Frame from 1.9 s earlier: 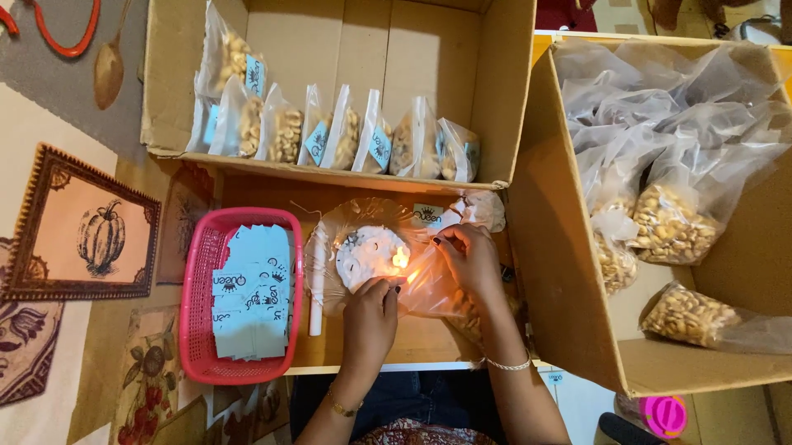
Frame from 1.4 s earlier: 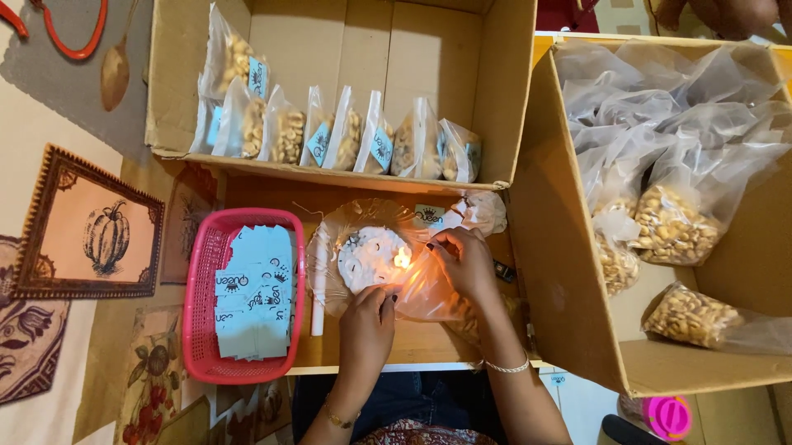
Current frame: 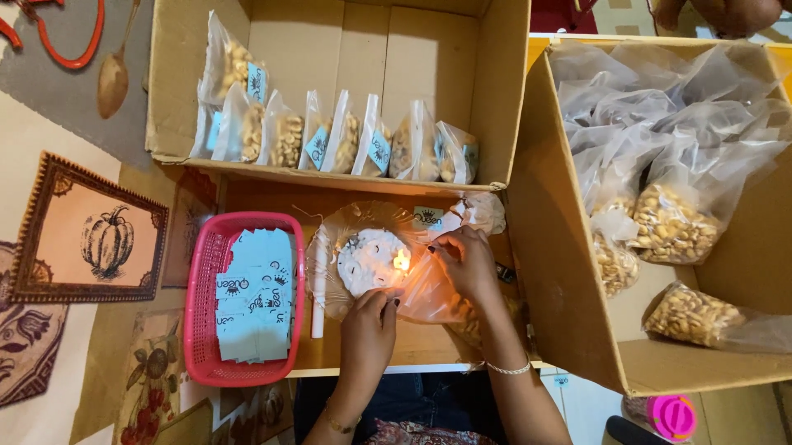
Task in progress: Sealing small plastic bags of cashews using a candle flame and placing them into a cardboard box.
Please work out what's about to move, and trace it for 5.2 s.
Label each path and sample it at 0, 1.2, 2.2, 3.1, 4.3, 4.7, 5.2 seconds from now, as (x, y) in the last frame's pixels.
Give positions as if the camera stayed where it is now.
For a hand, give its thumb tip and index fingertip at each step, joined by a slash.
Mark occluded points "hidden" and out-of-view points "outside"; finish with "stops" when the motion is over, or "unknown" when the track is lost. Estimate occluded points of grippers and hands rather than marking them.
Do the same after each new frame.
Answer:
small clear plastic bag of cashews: (439, 295) (457, 317) (452, 319) (442, 319) (471, 331) (443, 312) (433, 304)
left hand: (391, 302)/(401, 293) (422, 360)/(451, 345) (422, 362)/(445, 346) (417, 359)/(443, 347) (422, 346)/(407, 327) (394, 318)/(382, 319) (380, 306)/(375, 301)
right hand: (436, 248)/(436, 245) (509, 310)/(503, 311) (505, 310)/(508, 285) (479, 316)/(470, 316) (507, 284)/(499, 290) (457, 265)/(451, 262) (440, 260)/(435, 254)

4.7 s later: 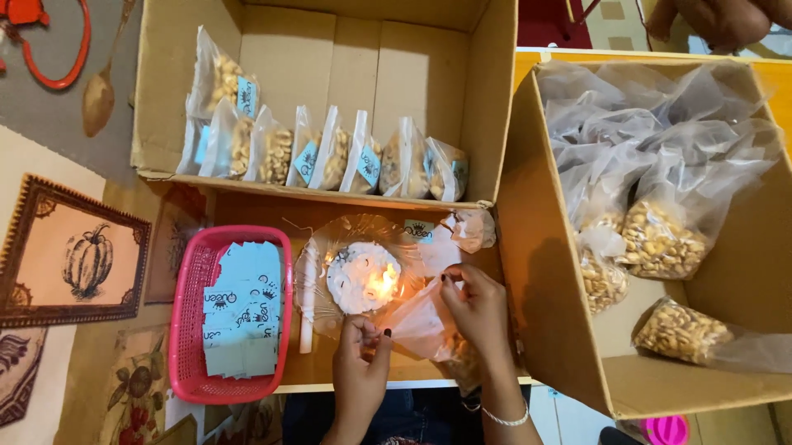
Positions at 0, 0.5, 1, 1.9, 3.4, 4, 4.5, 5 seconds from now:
small clear plastic bag of cashews: (436, 329) (426, 320) (435, 316) (443, 311) (421, 339) (439, 345) (437, 356) (431, 352)
left hand: (386, 334)/(374, 335) (372, 322)/(367, 317) (381, 306)/(363, 298) (397, 297)/(372, 287) (364, 350)/(340, 343) (384, 366)/(377, 362) (383, 376)/(379, 362) (400, 388)/(355, 328)
right hand: (449, 281)/(444, 278) (433, 276)/(428, 269) (441, 266)/(439, 260) (462, 265)/(461, 258) (443, 296)/(438, 297) (498, 340)/(492, 340) (494, 346)/(490, 345) (488, 346)/(484, 345)

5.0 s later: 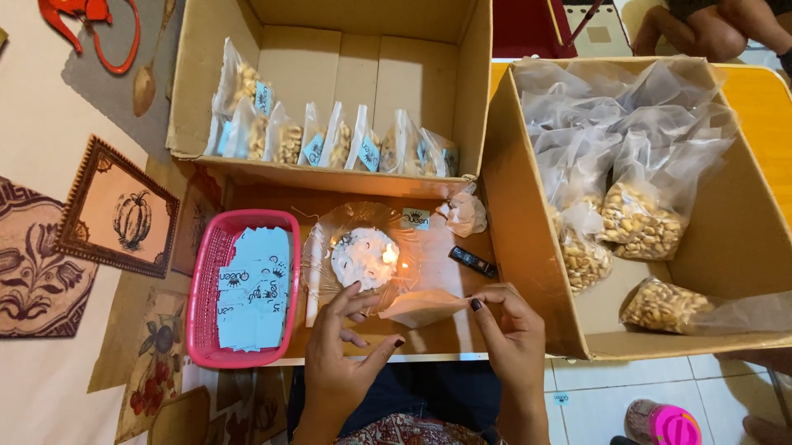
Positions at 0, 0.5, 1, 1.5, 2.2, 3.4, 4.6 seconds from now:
left hand: (396, 337)/(355, 283) (382, 317)/(370, 292) (392, 307)/(394, 306) (394, 307)/(391, 303) (390, 312)/(386, 306) (387, 317)/(389, 309) (438, 319)/(435, 319)
right hand: (475, 300)/(471, 300) (481, 301)/(476, 301) (484, 299)/(480, 299) (485, 301)/(473, 305) (468, 308)/(467, 296) (469, 312)/(469, 299) (449, 313)/(452, 315)

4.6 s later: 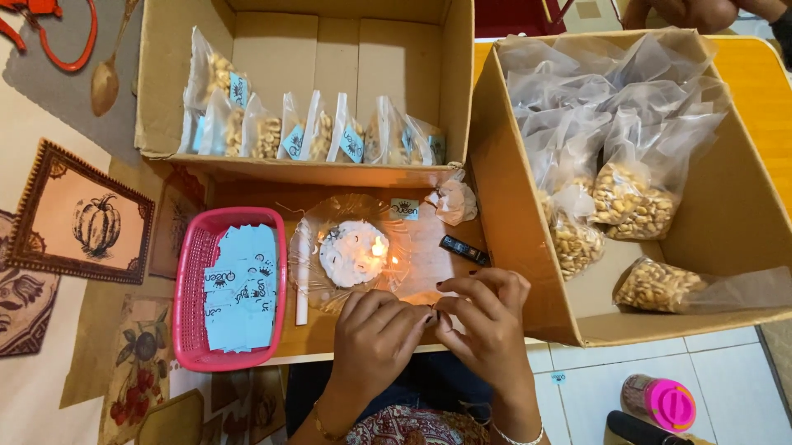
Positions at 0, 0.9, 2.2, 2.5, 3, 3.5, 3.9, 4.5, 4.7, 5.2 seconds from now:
left hand: (427, 311)/(423, 311) (420, 316)/(414, 316) (413, 319)/(412, 316) (419, 323)/(412, 320) (419, 319)/(412, 322) (413, 324)/(403, 323) (415, 323)/(412, 322) stops
right hand: (438, 304)/(441, 306) (439, 311)/(440, 288) (431, 318)/(436, 288) (446, 308)/(453, 280) (435, 319)/(431, 302) (483, 292)/(501, 264) (433, 315)/(436, 295) (441, 315)/(444, 290) (470, 303)/(480, 269) (441, 316)/(444, 288)

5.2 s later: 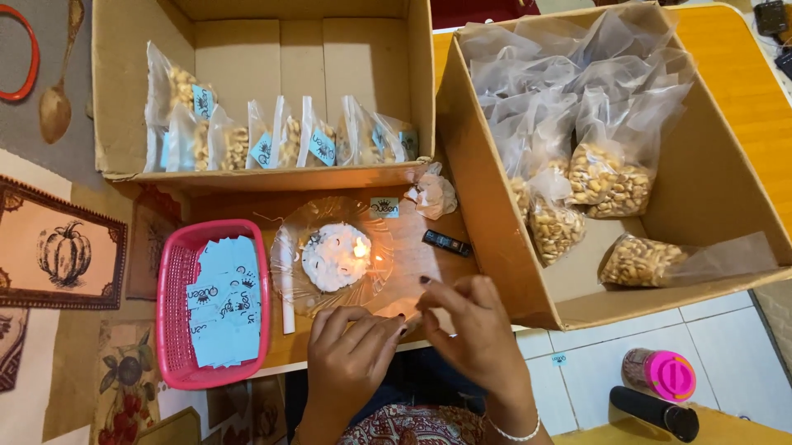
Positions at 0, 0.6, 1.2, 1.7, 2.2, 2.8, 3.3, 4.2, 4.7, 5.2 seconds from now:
small clear plastic bag of cashews: (410, 315) (404, 313) (400, 311) (405, 314) (409, 316) (420, 300) (424, 306) (418, 311) stops
left hand: (400, 325)/(399, 322) (402, 322)/(397, 322) (397, 323)/(393, 321) (394, 323)/(392, 316) (390, 326)/(388, 321) (314, 337)/(314, 330) (404, 315)/(403, 308) (386, 309)/(385, 309) (344, 323)/(344, 310) (403, 318)/(405, 313)
right hand: (426, 313)/(424, 285) (419, 314)/(415, 285) (416, 316)/(412, 288) (415, 319)/(416, 292) (417, 320)/(417, 295) (455, 306)/(463, 279) (451, 312)/(457, 281) (448, 318)/(456, 287) (454, 314)/(463, 279) (438, 315)/(439, 282)

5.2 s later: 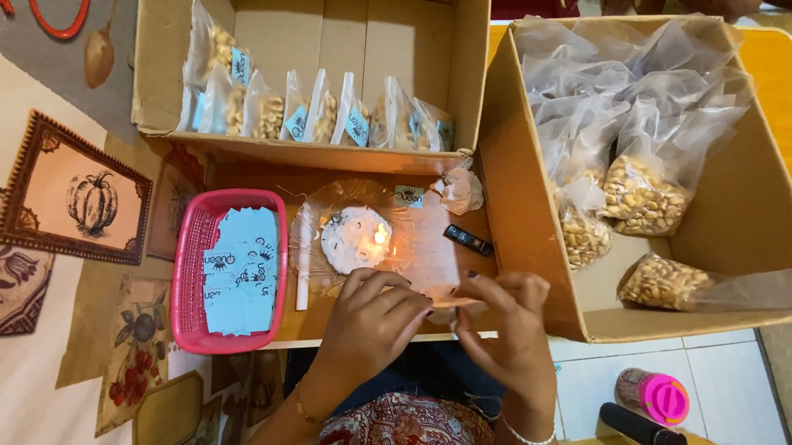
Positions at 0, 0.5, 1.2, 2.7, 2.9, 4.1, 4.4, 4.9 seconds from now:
small clear plastic bag of cashews: (443, 307) (433, 307) (401, 307) (393, 302) (399, 300) (411, 306) stops
left hand: (426, 308)/(429, 303) (418, 316)/(422, 309) (399, 321)/(399, 320) (384, 320)/(392, 316) (391, 318)/(394, 315) (372, 313)/(378, 310) (379, 314)/(385, 313) (379, 314)/(385, 313)
right hand: (461, 309)/(470, 276) (454, 304)/(458, 278) (412, 319)/(402, 303) (407, 317)/(393, 297) (420, 310)/(412, 286) (482, 291)/(492, 258) (436, 299)/(433, 275) (427, 309)/(431, 278)

